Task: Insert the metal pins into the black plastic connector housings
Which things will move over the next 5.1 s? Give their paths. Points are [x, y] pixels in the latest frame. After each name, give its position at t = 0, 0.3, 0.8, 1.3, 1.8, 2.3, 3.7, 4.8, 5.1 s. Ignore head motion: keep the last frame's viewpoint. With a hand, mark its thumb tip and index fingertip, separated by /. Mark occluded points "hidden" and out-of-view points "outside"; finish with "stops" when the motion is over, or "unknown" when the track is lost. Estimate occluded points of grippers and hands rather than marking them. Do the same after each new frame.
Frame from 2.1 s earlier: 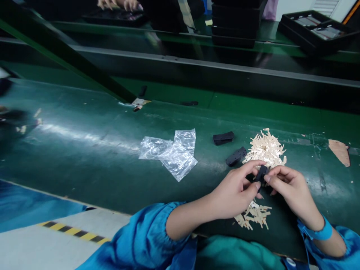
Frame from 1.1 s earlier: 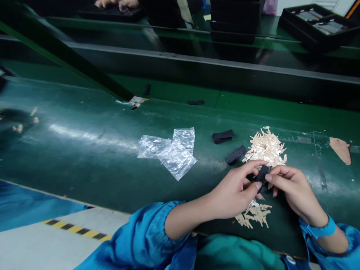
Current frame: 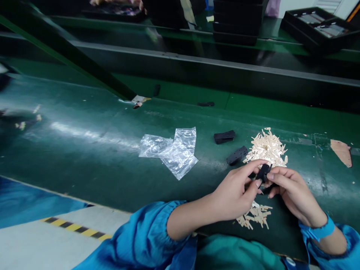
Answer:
black plastic connector housing: [262, 175] [263, 175] [262, 176] [263, 176] [263, 176] [263, 176] [266, 175] [266, 183] [266, 184]
left hand: [259, 184]/[268, 164] [261, 185]/[269, 165] [260, 186]/[269, 165] [260, 186]/[268, 165] [260, 186]/[268, 165] [260, 187]/[268, 164] [263, 181]/[269, 162] [268, 186]/[278, 169] [266, 189]/[278, 172]
right hand: [266, 175]/[266, 180] [267, 175]/[267, 179] [266, 176]/[268, 183] [266, 177]/[267, 180] [266, 178]/[268, 181] [266, 179]/[269, 182] [269, 176]/[269, 179] [270, 184]/[269, 187] [270, 183]/[275, 185]

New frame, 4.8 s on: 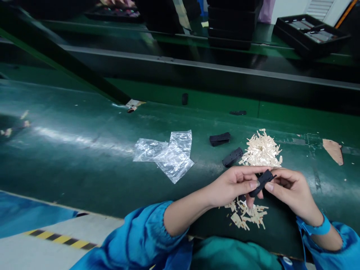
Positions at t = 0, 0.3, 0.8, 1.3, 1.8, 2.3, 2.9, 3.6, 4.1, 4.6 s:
black plastic connector housing: [261, 183] [260, 185] [263, 186] [263, 186] [264, 192] [260, 190] [253, 191] [254, 191] hidden hidden
small metal pin with yellow film: hidden hidden hidden hidden hidden hidden [250, 204] [251, 203] [261, 184] [262, 177]
left hand: [262, 186]/[272, 169] [260, 188]/[272, 172] [262, 188]/[267, 183] [262, 188]/[269, 182] [261, 192]/[271, 188] [258, 189]/[267, 176] [247, 202]/[248, 199] [249, 207]/[247, 204] [262, 179]/[258, 186] [258, 179]/[264, 181]
right hand: [264, 184]/[264, 187] [265, 183]/[269, 185] [277, 177]/[280, 182] [277, 177]/[280, 183] [271, 199]/[271, 182] [263, 188]/[276, 201] [260, 208]/[259, 202] [266, 206]/[264, 211] [262, 188]/[262, 195] [264, 180]/[261, 184]

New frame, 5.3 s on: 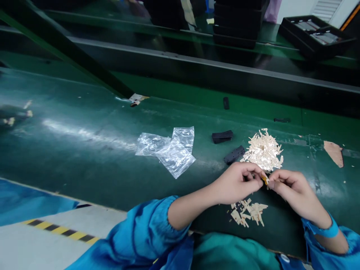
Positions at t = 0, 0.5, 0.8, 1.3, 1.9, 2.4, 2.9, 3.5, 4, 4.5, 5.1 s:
black plastic connector housing: hidden hidden hidden hidden hidden hidden hidden hidden [233, 153] [238, 146] [260, 176]
small metal pin with yellow film: [266, 181] [261, 177] [262, 176] [263, 181] [266, 174] [267, 172] [263, 175] [267, 179] [267, 179] [268, 178] hidden
left hand: [262, 184]/[266, 184] [256, 175]/[259, 176] [259, 180]/[263, 181] [258, 184]/[262, 187] [258, 180]/[265, 179] [264, 178]/[267, 172] [259, 180]/[264, 182] [271, 180]/[258, 191] [245, 153]/[237, 158] [239, 148]/[239, 148] [259, 183]/[266, 164]
right hand: [270, 184]/[269, 191] [269, 177]/[270, 182] [265, 179]/[262, 182] [267, 184]/[263, 192] [266, 169]/[266, 188] [268, 175]/[267, 181] [265, 176]/[266, 178] [264, 183]/[267, 187] [265, 181]/[268, 184] [268, 176]/[268, 179] [267, 174]/[269, 179]

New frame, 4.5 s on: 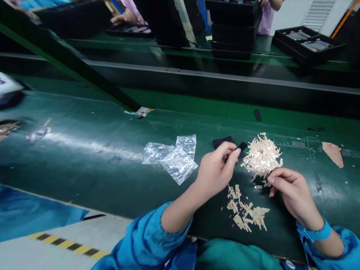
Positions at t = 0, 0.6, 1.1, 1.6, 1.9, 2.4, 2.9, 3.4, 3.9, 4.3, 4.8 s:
black plastic connector housing: [237, 151] [261, 179] stops
left hand: [238, 152]/[239, 153] [259, 186]/[266, 167] [259, 188]/[267, 168] [260, 188]/[268, 168] [260, 187]/[265, 167] [259, 187]/[266, 167] [261, 188]/[266, 168] [260, 188]/[266, 168] [260, 188]/[267, 167] [261, 187]/[266, 166] [261, 191]/[267, 169]

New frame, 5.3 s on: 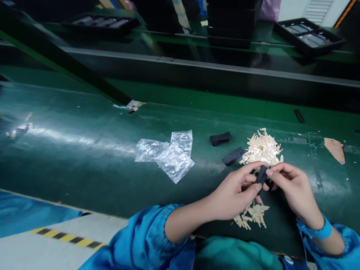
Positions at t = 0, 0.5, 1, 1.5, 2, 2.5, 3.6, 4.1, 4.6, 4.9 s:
black plastic connector housing: [261, 177] [262, 179] [260, 183] [262, 185] [262, 185] [254, 186] [233, 151] [228, 148] stops
left hand: [261, 188]/[266, 165] [264, 183]/[271, 165] [264, 181]/[274, 173] [264, 184]/[268, 186] [264, 184]/[269, 184] [255, 184]/[264, 167] [233, 155]/[227, 153] [242, 164]/[246, 161] [264, 184]/[260, 194] [263, 182]/[261, 183]
right hand: [266, 171]/[268, 177] [266, 177]/[270, 186] [262, 185]/[269, 186] [278, 175]/[280, 181] [274, 180]/[277, 185] [264, 184]/[265, 188] [261, 175]/[261, 176] [248, 194]/[250, 196] [261, 183]/[258, 177] [265, 187]/[260, 172]

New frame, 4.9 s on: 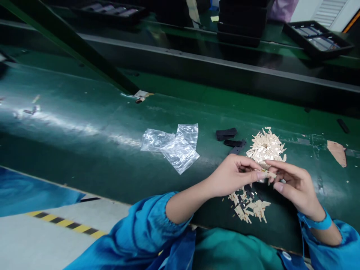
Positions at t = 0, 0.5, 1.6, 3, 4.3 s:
left hand: [267, 177]/[265, 178] [263, 173]/[259, 168] [262, 175]/[265, 177] stops
right hand: [269, 182]/[265, 167] [263, 182]/[262, 188] [269, 180]/[269, 185] [275, 166]/[274, 173] [266, 173]/[268, 175]

